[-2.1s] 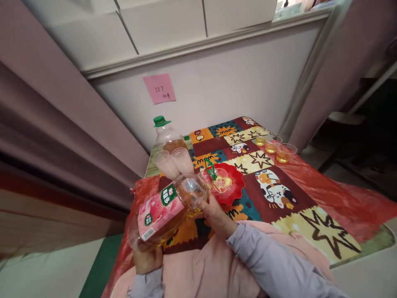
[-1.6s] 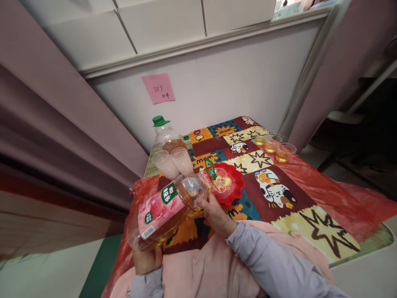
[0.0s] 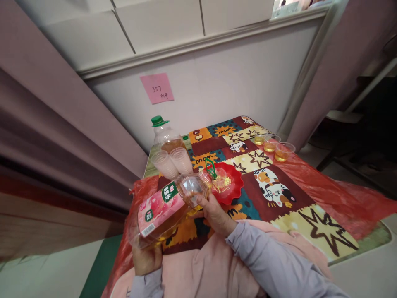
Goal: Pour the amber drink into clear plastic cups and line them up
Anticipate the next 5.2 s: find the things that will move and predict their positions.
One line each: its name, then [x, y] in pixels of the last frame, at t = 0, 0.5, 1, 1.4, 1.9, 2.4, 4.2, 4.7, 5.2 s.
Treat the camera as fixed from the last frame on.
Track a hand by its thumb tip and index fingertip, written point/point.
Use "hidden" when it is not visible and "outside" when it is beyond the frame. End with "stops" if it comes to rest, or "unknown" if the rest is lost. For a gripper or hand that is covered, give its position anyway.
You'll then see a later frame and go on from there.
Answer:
right hand: [195, 197]/[195, 186] [195, 197]/[195, 186] [195, 197]/[194, 184] [195, 197]/[194, 184] [195, 197]/[194, 184] [195, 197]/[195, 185] [194, 200]/[196, 183] [192, 216]/[199, 179] [190, 216]/[201, 177]

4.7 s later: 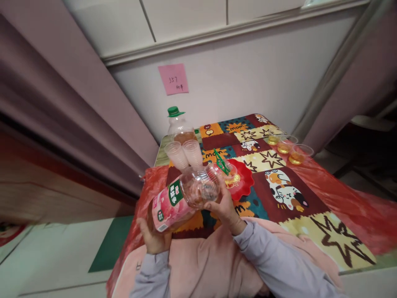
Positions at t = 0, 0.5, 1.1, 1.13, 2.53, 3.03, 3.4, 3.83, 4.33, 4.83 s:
open drink bottle with pink label: [186, 195] [188, 196] [196, 192] [197, 192] [180, 188] [180, 189] [180, 189] [183, 196] [181, 201] [177, 202]
clear plastic cup: [231, 176] [231, 176] [231, 176] [231, 176] [302, 158] [316, 165] [314, 166] [317, 170] stops
left hand: [137, 216]/[159, 194] [155, 206]/[146, 191] [200, 215]/[179, 174] [199, 214]/[178, 174] [182, 205]/[160, 173] [182, 205]/[159, 173] [182, 207]/[160, 175] [186, 217]/[160, 182] [186, 226]/[156, 188] [186, 230]/[153, 190]
right hand: [203, 205]/[210, 171] [200, 205]/[211, 170] [209, 206]/[210, 174] [211, 204]/[208, 174] [291, 161]/[306, 148] [308, 163]/[330, 153] [306, 163]/[327, 155] [264, 150]/[264, 148] [180, 156]/[176, 152] [176, 155]/[178, 157]

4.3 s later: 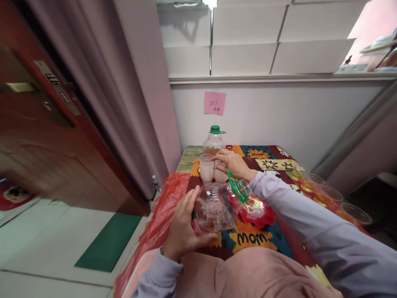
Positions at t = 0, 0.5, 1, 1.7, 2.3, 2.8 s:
clear plastic cup: hidden [206, 165] [207, 163] [252, 192] [253, 197] [252, 196]
left hand: [215, 235]/[198, 189] [215, 238]/[195, 190] [216, 239]/[196, 189] [215, 229]/[199, 186] [217, 223]/[203, 183] [218, 224]/[202, 183]
right hand: [214, 166]/[211, 162] [209, 165]/[209, 167] [210, 166]/[211, 164] [259, 189]/[258, 191] [257, 200]/[253, 192] [256, 197]/[254, 198]

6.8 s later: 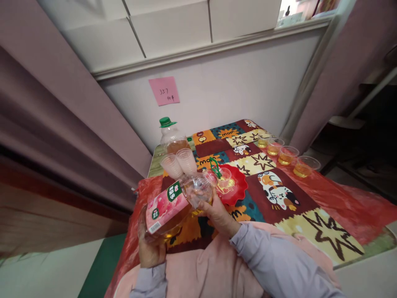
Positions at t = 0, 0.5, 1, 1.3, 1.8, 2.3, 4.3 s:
right hand: [196, 203]/[202, 183] [197, 203]/[202, 182] [198, 200]/[201, 184] [198, 199]/[201, 184] [199, 198]/[200, 184] stops

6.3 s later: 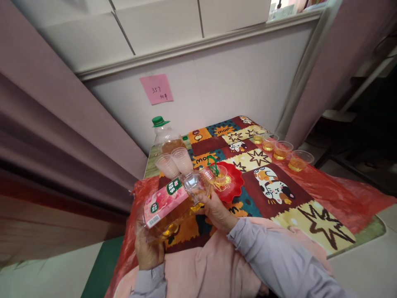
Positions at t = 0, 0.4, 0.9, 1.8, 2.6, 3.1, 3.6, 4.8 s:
open drink bottle with pink label: [176, 203] [176, 203] [176, 203] [172, 204] [168, 204] [169, 202] [171, 201] [164, 201]
clear plastic cup: [221, 176] [221, 176] [221, 176] [221, 176] [220, 177] [219, 176] [244, 167] [316, 174]
right hand: [196, 195]/[197, 181] [196, 195]/[197, 181] [194, 202]/[200, 176] [166, 236]/[179, 184] [216, 178]/[221, 163] [215, 179]/[219, 164] [241, 167]/[249, 152] [310, 169]/[333, 158]

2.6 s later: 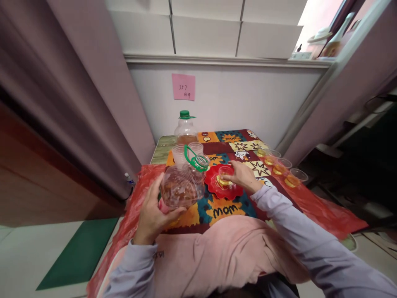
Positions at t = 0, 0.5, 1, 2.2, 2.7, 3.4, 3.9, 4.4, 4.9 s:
open drink bottle with pink label: [182, 185] [182, 184] [185, 184] [178, 183] [178, 184] [183, 195] [181, 194] [180, 192] [181, 189]
clear plastic cup: [225, 176] [224, 175] [251, 170] [308, 190] stops
clear plastic cup: hidden hidden hidden hidden hidden [195, 153] [195, 154] [213, 140] [224, 180]
left hand: [184, 206]/[163, 175] [185, 204]/[164, 173] [186, 201]/[168, 172] [180, 199]/[160, 172] [180, 201]/[159, 174] [184, 218]/[158, 185] [184, 218]/[157, 184] [183, 214]/[157, 182] [183, 208]/[160, 178]
right hand: [222, 176]/[228, 164] [221, 176]/[227, 164] [249, 169]/[256, 158] [303, 185]/[323, 180] [304, 181]/[327, 175] [199, 155]/[196, 151] [198, 154]/[199, 156] [215, 145]/[216, 149] [228, 179]/[227, 182]

